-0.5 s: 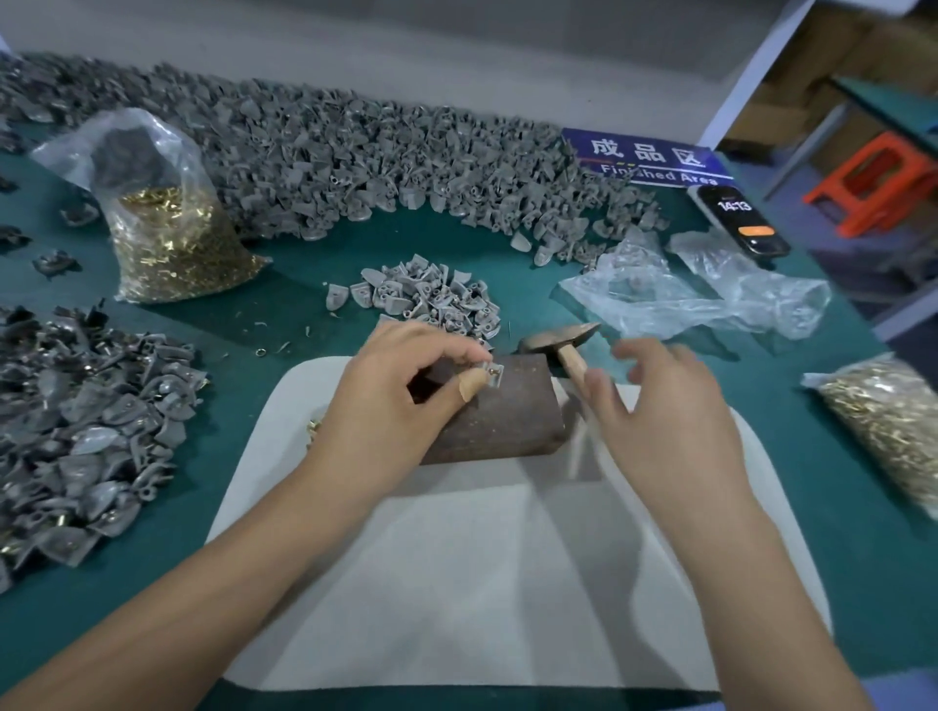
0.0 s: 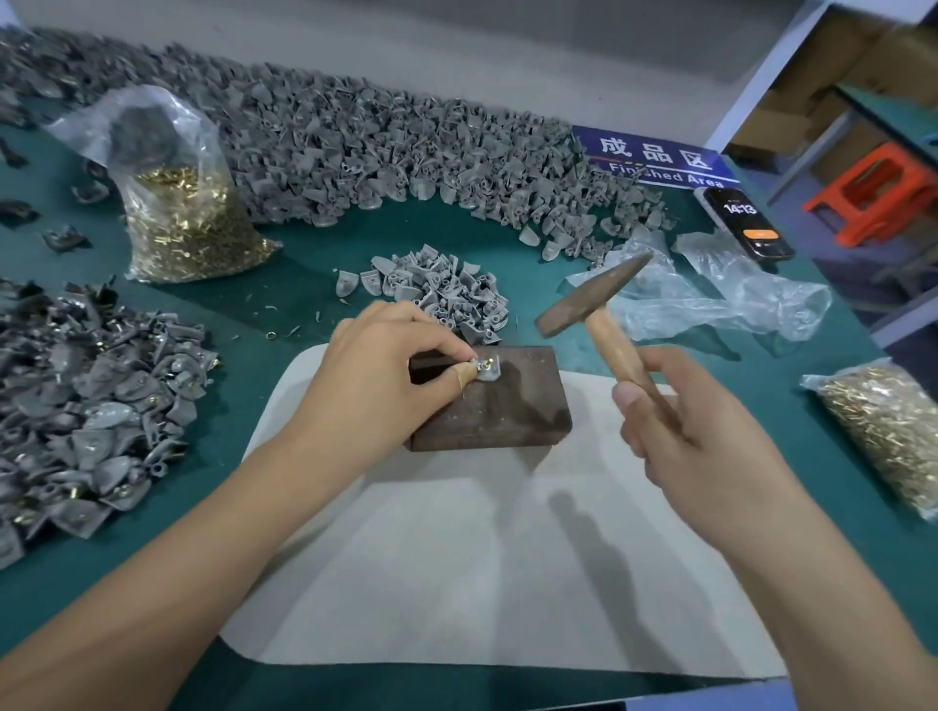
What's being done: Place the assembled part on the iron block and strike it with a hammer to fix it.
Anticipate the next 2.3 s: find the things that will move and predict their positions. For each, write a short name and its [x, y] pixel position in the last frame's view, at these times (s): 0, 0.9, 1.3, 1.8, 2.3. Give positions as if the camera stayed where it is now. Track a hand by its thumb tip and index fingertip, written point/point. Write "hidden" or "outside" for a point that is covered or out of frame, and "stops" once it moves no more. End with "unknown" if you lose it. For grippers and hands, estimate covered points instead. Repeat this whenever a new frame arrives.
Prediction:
wooden-handled hammer: [610, 337] [563, 348] [550, 356] [564, 350] [553, 368]
right hand: [621, 389]/[617, 385] [585, 399]/[561, 367] [577, 400]/[555, 383] [586, 397]/[566, 396] [574, 403]/[562, 414]

